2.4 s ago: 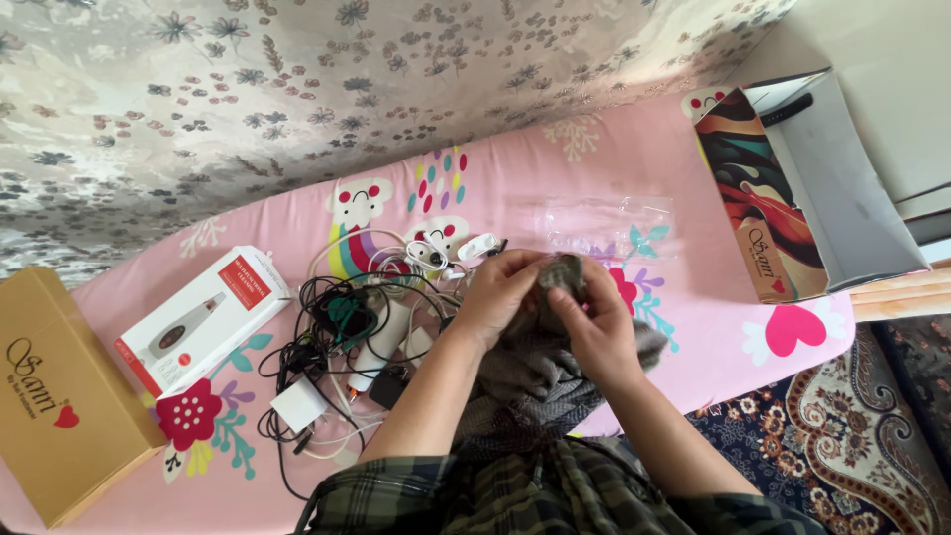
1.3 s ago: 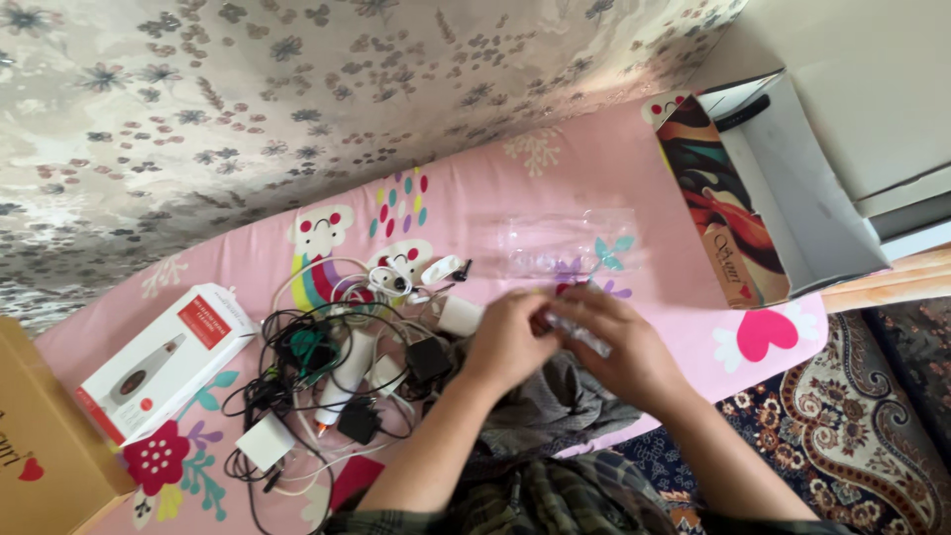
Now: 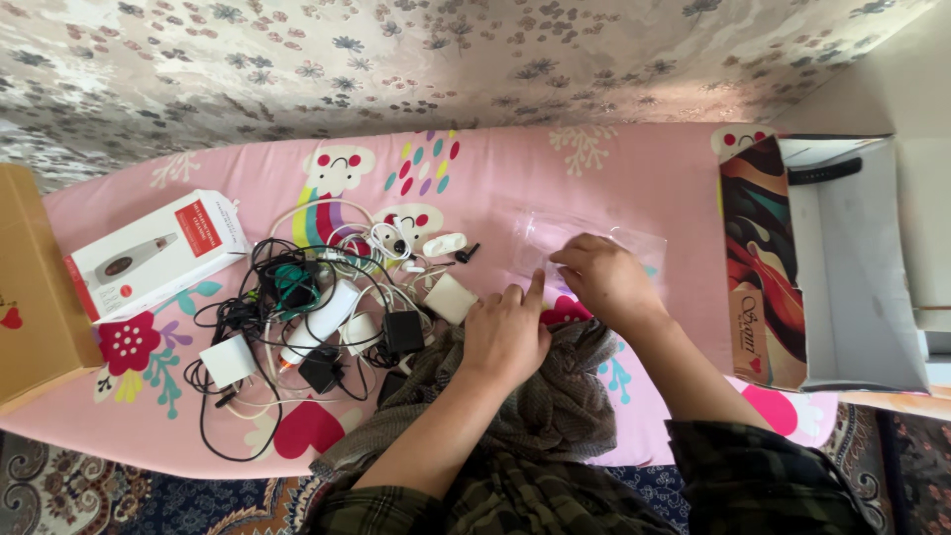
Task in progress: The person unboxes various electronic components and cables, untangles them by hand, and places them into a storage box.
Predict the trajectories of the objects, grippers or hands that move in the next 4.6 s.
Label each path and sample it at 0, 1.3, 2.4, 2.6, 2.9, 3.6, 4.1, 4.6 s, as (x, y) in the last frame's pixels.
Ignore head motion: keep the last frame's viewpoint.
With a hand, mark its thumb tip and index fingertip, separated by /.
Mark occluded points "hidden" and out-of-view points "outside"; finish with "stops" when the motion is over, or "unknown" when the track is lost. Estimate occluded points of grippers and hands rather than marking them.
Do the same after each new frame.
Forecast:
tangle of black and white cables: (290, 297) (290, 297) (295, 275) (277, 274) (294, 276) stops
clear nozzle cap: hidden hidden hidden hidden (246, 395) (346, 371) (617, 289) (588, 278)
left hand: (538, 329)/(535, 271) (444, 431)/(426, 410) (197, 381)/(190, 355) (212, 392)/(210, 370) (213, 392)/(217, 381) (237, 354)/(231, 341) (504, 338)/(513, 285) (532, 328)/(537, 276)
right hand: (564, 269)/(558, 258) (421, 357)/(412, 346) (289, 346)/(263, 318) (267, 338)/(247, 312) (253, 402)/(259, 384) (345, 383)/(355, 357) (613, 299)/(623, 283) (593, 286)/(590, 273)

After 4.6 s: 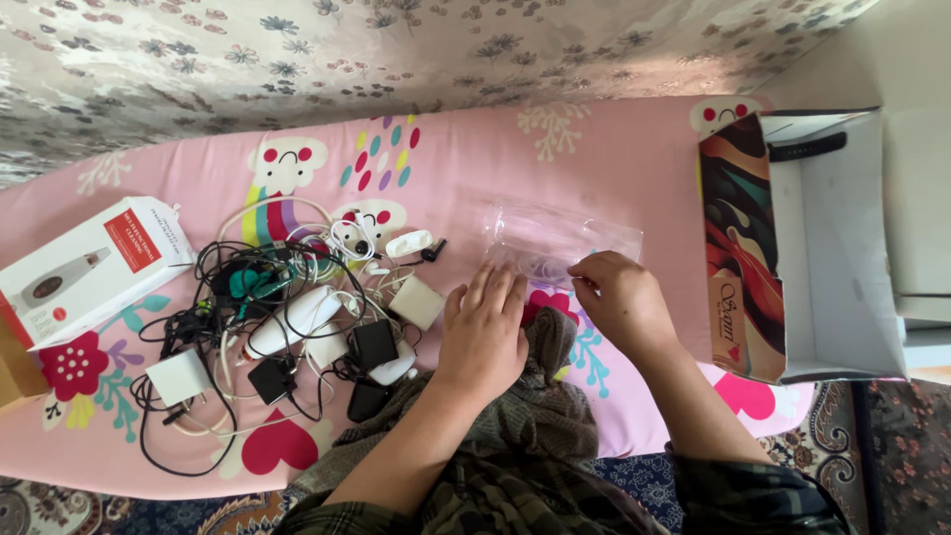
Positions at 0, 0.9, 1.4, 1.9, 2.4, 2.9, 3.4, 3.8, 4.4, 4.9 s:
white and red product box: (92, 272) (92, 272) (58, 258) (60, 278) (99, 276) stops
clear nozzle cap: hidden hidden hidden hidden (327, 275) (578, 353) (638, 288) (622, 283) (608, 276) hidden
left hand: (517, 332)/(519, 277) (500, 322)/(498, 272) (142, 277)/(132, 242) (155, 250)/(159, 246) (296, 294)/(301, 272) (569, 367)/(573, 339) (583, 337)/(579, 290) (579, 333)/(578, 289) (574, 325)/(583, 273) (494, 353)/(503, 300)
right hand: (579, 284)/(576, 270) (569, 285)/(558, 264) (352, 328)/(335, 311) (339, 362)/(333, 347) (353, 367)/(362, 320) (599, 354)/(597, 340) (630, 298)/(643, 286) (627, 287)/(635, 280) (624, 299)/(632, 282) (596, 285)/(598, 265)

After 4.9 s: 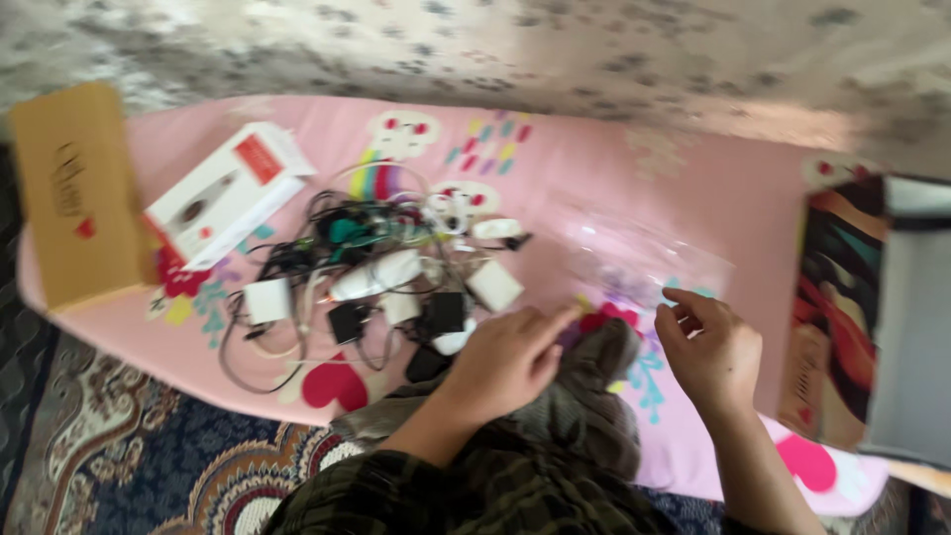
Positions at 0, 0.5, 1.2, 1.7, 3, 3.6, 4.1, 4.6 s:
clear plastic tray: (646, 265) (646, 265) (646, 265) (646, 265) (637, 285) (627, 288) (621, 267) (621, 267)
white pore cleaner device with orange tip: (376, 276) (376, 276) (235, 298) (429, 406) (621, 262) (619, 270) (613, 252) (613, 252)
left hand: (547, 349)/(568, 300) (322, 303)/(311, 282) (232, 304)/(228, 273) (470, 363)/(497, 374) (596, 252)/(593, 219) (596, 254)/(583, 228) (420, 233)/(413, 206) (208, 310)/(201, 289)
right hand: (660, 308)/(664, 290) (479, 307)/(482, 289) (437, 324)/(447, 312) (493, 403)/(497, 355) (703, 294)/(719, 274) (695, 292)/(706, 272) (735, 305)/(751, 282) (533, 306)/(534, 282)

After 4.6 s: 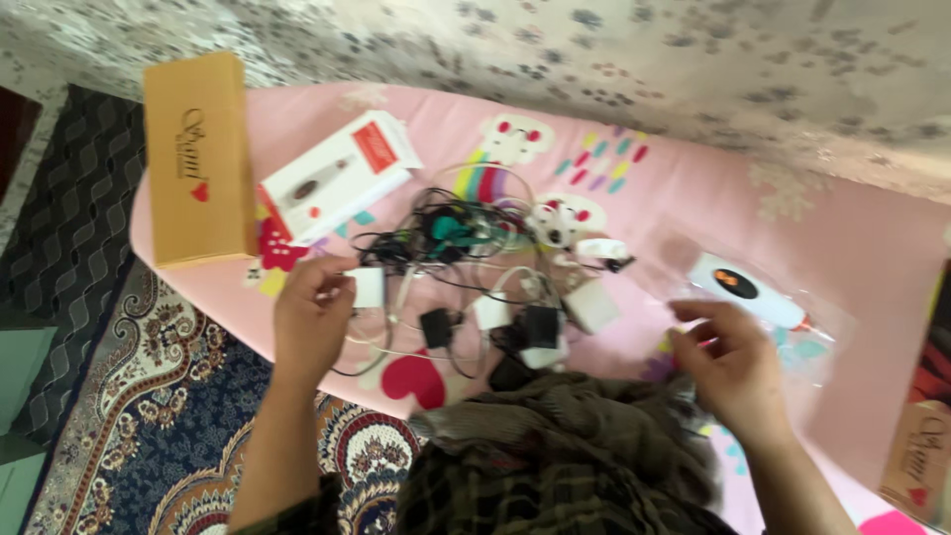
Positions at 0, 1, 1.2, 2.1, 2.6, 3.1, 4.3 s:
tangle of black and white cables: (446, 238) (446, 238) (470, 232) (412, 233) (412, 233) (412, 233) (382, 236)
black power adapter: (541, 327) (541, 327) (541, 327) (541, 327) (481, 338) hidden hidden
small clear bag of parts: hidden hidden hidden (360, 225) (365, 251) (374, 261) (350, 183)
left hand: (351, 282)/(348, 261) (447, 236)/(447, 222) (481, 235)/(482, 226) (349, 222)/(348, 213) (351, 242)/(347, 238) (358, 248)/(361, 244) (355, 210)/(349, 193)
right hand: (673, 337)/(677, 311) (546, 377)/(557, 352) (550, 382)/(562, 358) (547, 368)/(569, 358) (469, 358)/(486, 311) (561, 346)/(596, 300) (586, 317)/(590, 309)

